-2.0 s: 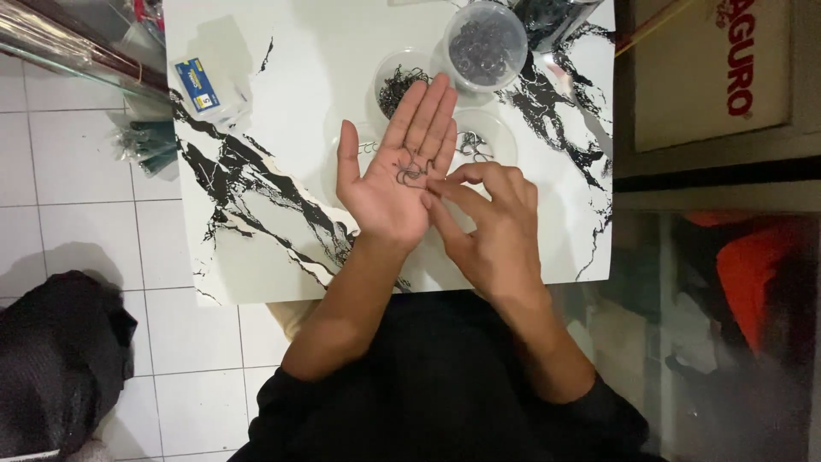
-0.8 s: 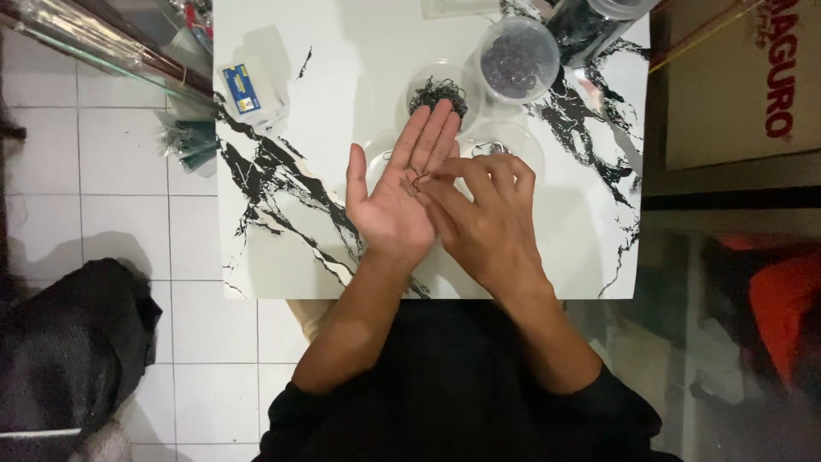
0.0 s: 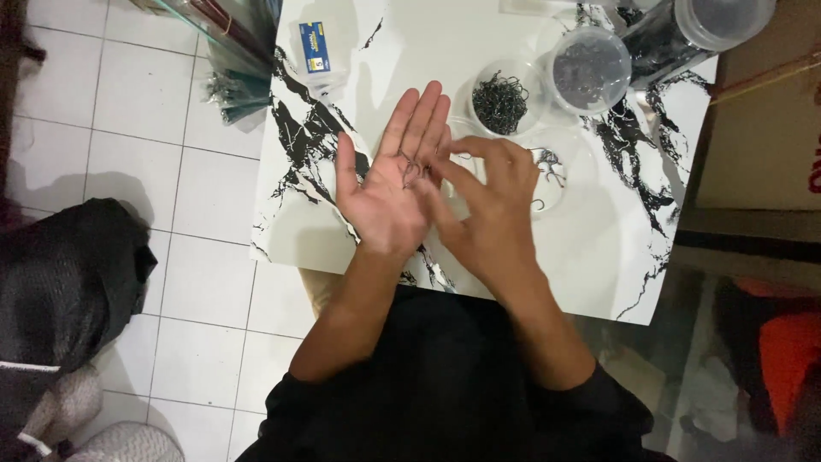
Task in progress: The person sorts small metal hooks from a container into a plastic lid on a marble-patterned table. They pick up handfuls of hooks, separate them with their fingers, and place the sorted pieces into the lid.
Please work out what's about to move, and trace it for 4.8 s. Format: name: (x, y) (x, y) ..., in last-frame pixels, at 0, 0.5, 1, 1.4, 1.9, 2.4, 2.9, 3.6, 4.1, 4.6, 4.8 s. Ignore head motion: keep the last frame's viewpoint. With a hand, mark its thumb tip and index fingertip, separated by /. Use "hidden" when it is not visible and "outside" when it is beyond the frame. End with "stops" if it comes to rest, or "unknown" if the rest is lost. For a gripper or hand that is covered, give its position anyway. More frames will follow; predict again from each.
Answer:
small bunch of metal fishing hooks: (410, 171) (407, 168) (397, 165) (446, 170) (383, 165) (371, 155) (377, 155) (477, 172) (483, 177) (457, 171) (459, 173)
left hand: (343, 135)/(415, 91) (338, 133)/(408, 94) (325, 134)/(396, 91) (383, 129)/(456, 99) (312, 136)/(378, 91) (302, 122)/(367, 86) (312, 120)/(378, 87) (424, 121)/(497, 104) (430, 132)/(507, 107) (413, 137)/(485, 107) (411, 135)/(482, 110)
right hand: (419, 177)/(428, 158) (441, 181)/(440, 174) (519, 156)/(521, 153) (573, 182)/(572, 174) (479, 166)/(479, 149) (442, 151)/(438, 161) (452, 162)/(440, 162) (571, 176)/(570, 163) (491, 193)/(498, 174) (466, 188)/(468, 180) (465, 182)/(474, 172)

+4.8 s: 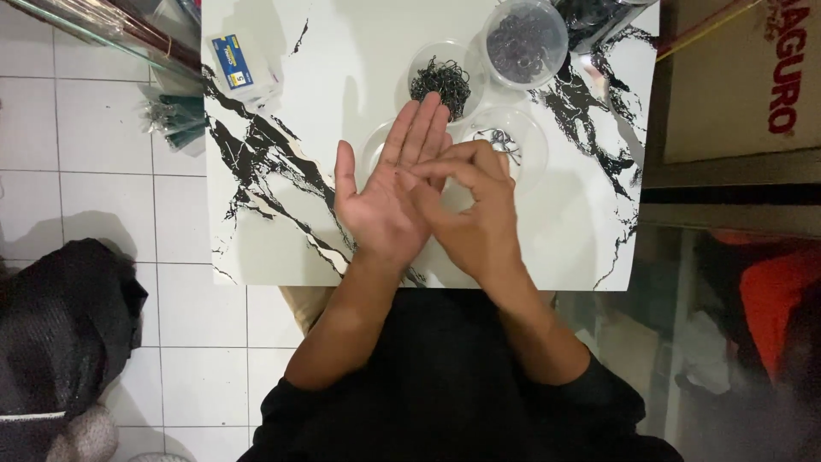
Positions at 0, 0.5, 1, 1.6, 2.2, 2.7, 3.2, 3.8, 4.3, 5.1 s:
small bunch of metal fishing hooks: (403, 172) (424, 176) (436, 184) hidden hidden hidden hidden hidden hidden hidden
left hand: (345, 142)/(416, 103) (349, 140)/(428, 104) (358, 144)/(431, 110) (341, 149)/(407, 101) (308, 174)/(358, 101) (291, 131)/(306, 100) (388, 63)/(394, 53) (407, 78)/(407, 65) stops
right hand: (406, 181)/(411, 171) (468, 175)/(472, 157) (440, 187)/(441, 176) (425, 200)/(425, 190) (423, 185)/(423, 183) (465, 146)/(460, 134) (435, 102)/(432, 76) (432, 86)/(426, 78) (433, 88)/(429, 83) (442, 79)/(428, 82)

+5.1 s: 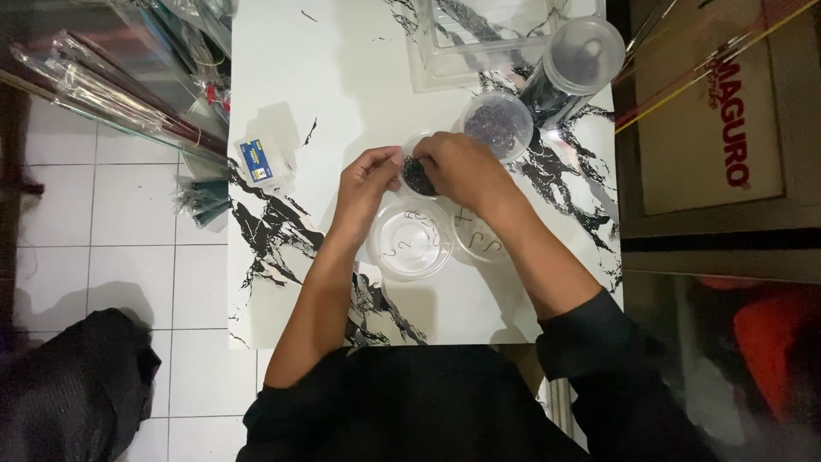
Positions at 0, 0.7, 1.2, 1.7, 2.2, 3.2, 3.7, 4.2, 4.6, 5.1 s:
tangled handful of metal fishing hooks: hidden hidden hidden hidden hidden (407, 166) (403, 184) (402, 197) (401, 202) (403, 207)
left hand: (397, 160)/(399, 150) (399, 159)/(399, 149) (399, 159)/(397, 150) (396, 161)/(395, 150) (398, 161)/(396, 150) (399, 142)/(432, 124) (395, 154)/(425, 136) (393, 167)/(420, 150) (391, 172)/(420, 155) (388, 178)/(417, 160)
right hand: (428, 160)/(417, 162) (437, 151)/(425, 143) (417, 170)/(410, 164) (424, 155)/(418, 147) (432, 149)/(427, 140) (414, 165)/(404, 151) (415, 182)/(405, 173) (416, 198)/(412, 191) (411, 205)/(409, 196) (412, 206)/(416, 199)

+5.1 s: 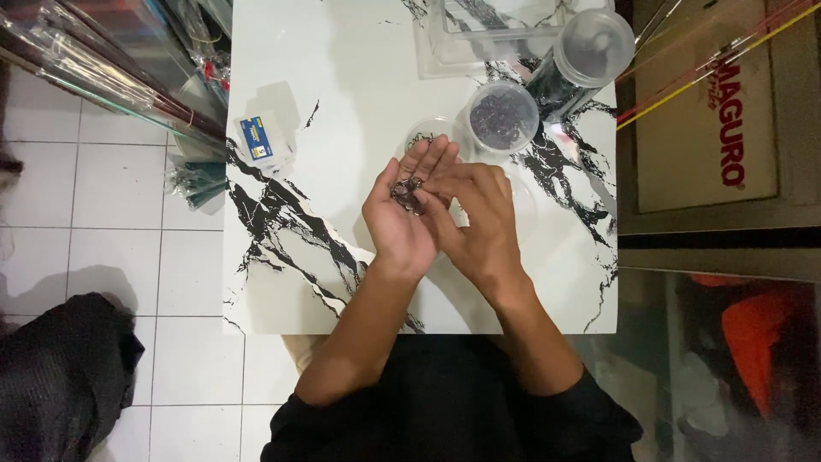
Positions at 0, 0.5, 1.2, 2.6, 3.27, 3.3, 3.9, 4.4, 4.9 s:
tangled handful of metal fishing hooks: (407, 193) (408, 197) (428, 202) (424, 200) (425, 217) (425, 217) (425, 217) (434, 220) (431, 220)
left hand: (393, 163)/(423, 146) (393, 166)/(423, 149) (438, 186)/(436, 152) (374, 168)/(444, 135) (372, 174)/(448, 150) (372, 175)/(447, 152) (372, 176)/(446, 154) (378, 176)/(457, 154) (375, 179)/(454, 154)
right hand: (419, 191)/(424, 183) (421, 194)/(425, 187) (449, 178)/(476, 143) (428, 223)/(426, 204) (450, 202)/(450, 184) (450, 203)/(451, 186) (465, 204)/(464, 195) (477, 214)/(474, 207) (460, 217)/(460, 208)

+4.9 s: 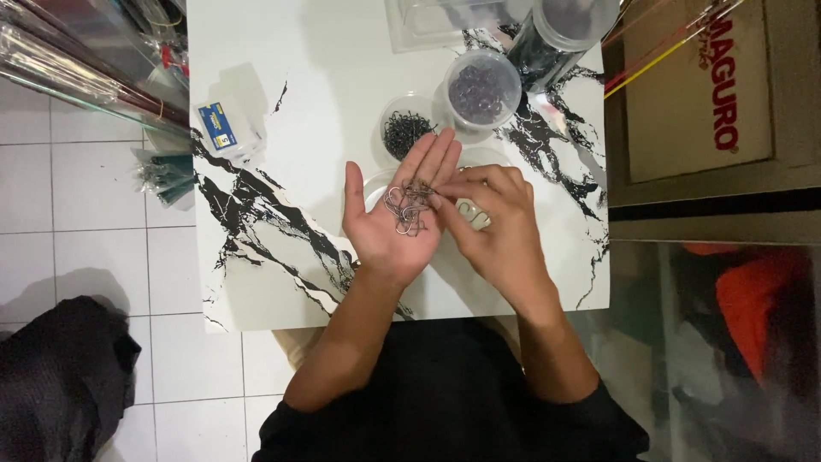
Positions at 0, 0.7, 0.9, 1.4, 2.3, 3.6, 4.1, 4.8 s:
right hand: (438, 201)/(437, 191) (452, 205)/(451, 187) (442, 209)/(438, 198) (464, 205)/(460, 191) (413, 208)/(418, 195) (434, 200)/(432, 192) (493, 193)/(490, 177) (436, 209)/(429, 195)

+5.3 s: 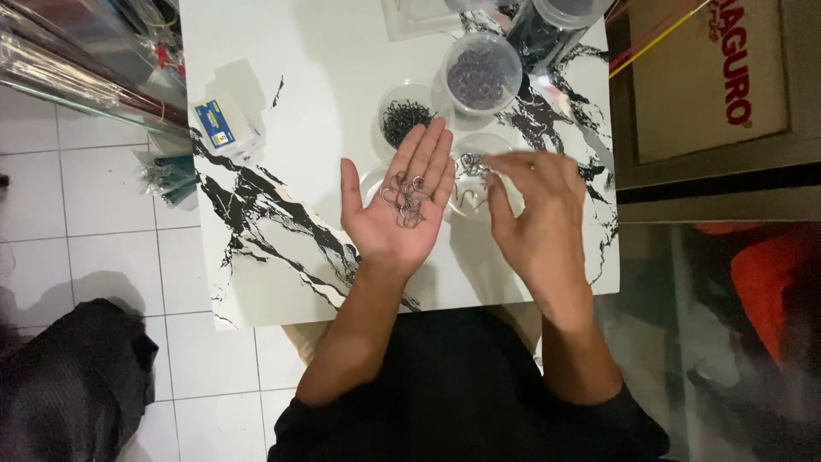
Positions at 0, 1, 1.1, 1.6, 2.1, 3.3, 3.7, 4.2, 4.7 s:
tangled handful of metal fishing hooks: (404, 199) (404, 204) (401, 201) (399, 203) (397, 202) (390, 198) (391, 196) (383, 196) (382, 197)
left hand: (343, 163)/(420, 128) (345, 170)/(419, 133) (341, 167)/(416, 130) (337, 165)/(417, 126) (335, 166)/(413, 127) (330, 159)/(405, 121) (330, 157)/(408, 117) (322, 160)/(399, 119) (322, 160)/(399, 120)
right hand: (494, 182)/(483, 165) (457, 191)/(449, 181) (475, 191)/(473, 182) (423, 211)/(415, 203) (430, 203)/(416, 194) (435, 197)/(426, 190) (473, 192)/(464, 173) (446, 200)/(435, 191) (486, 186)/(482, 181)

